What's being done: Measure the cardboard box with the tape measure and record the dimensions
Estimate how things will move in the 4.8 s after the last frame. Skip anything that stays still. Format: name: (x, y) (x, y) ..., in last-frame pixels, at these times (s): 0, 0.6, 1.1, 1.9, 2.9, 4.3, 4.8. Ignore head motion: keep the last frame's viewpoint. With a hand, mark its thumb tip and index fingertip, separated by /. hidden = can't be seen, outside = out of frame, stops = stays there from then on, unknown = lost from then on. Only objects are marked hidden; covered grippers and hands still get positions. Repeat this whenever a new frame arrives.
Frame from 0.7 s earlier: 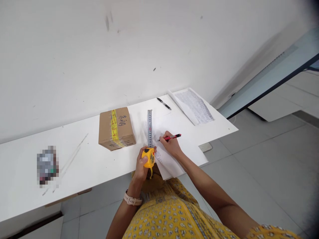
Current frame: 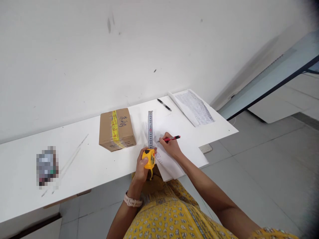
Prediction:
yellow tape measure: (149, 159) (148, 159) (149, 159) (149, 159) (117, 155) (125, 166) (124, 165)
red pen: (170, 139) (170, 139) (171, 139) (172, 138) (153, 158) stops
left hand: (147, 157)/(148, 149) (147, 157)/(148, 149) (147, 157)/(148, 149) (148, 157)/(149, 149) (110, 153)/(115, 150) (120, 163)/(126, 155) (120, 161)/(126, 156)
right hand: (160, 138)/(166, 142) (161, 138)/(166, 142) (161, 138)/(166, 142) (175, 136)/(167, 132) (115, 108)/(115, 108) (112, 114)/(115, 116) (112, 113)/(115, 116)

